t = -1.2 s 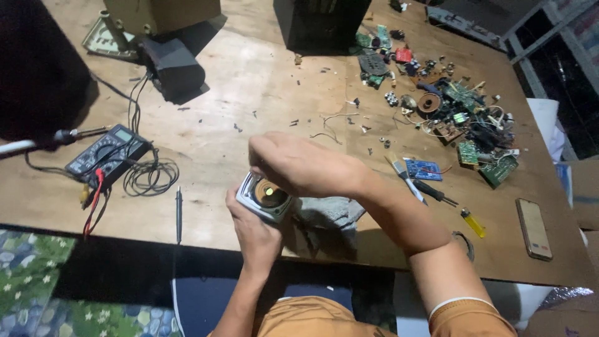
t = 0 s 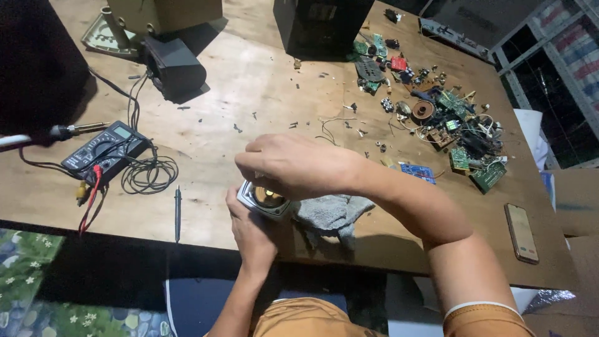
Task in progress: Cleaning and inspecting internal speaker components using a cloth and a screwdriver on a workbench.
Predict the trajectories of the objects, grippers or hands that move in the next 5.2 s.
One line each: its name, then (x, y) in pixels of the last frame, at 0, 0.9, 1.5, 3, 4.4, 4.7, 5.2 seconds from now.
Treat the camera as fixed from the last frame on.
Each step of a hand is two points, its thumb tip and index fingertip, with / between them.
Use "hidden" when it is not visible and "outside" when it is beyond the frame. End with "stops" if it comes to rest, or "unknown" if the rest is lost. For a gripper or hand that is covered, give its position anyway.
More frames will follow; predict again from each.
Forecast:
left hand: (284, 214)/(236, 188) (267, 218)/(237, 188) (265, 219)/(236, 184) (274, 217)/(237, 183) (288, 211)/(239, 185) stops
right hand: (255, 181)/(255, 176) (257, 174)/(258, 164) (261, 172)/(262, 162) (258, 176)/(260, 168) (249, 180)/(255, 171) (243, 181)/(250, 172) (243, 183)/(247, 176)

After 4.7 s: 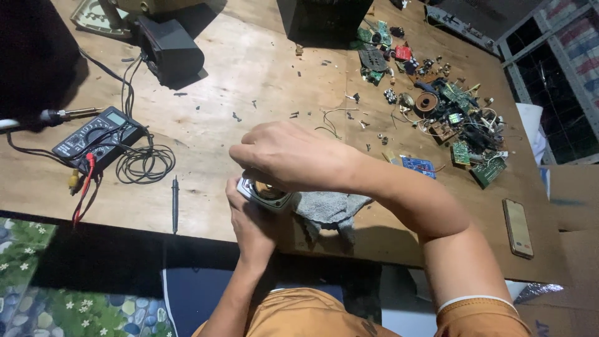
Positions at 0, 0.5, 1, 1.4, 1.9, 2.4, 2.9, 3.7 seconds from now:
left hand: (291, 204)/(240, 179) (292, 200)/(237, 177) (294, 204)/(239, 176) (293, 203)/(242, 178) (286, 202)/(240, 176) (280, 206)/(238, 176) (283, 205)/(239, 175) (266, 214)/(239, 176)
right hand: (244, 172)/(252, 163) (244, 174)/(248, 167) (238, 179)/(238, 164) (246, 173)/(243, 168) (255, 175)/(243, 163) (250, 168)/(247, 152) (255, 180)/(246, 160) (262, 169)/(254, 163)

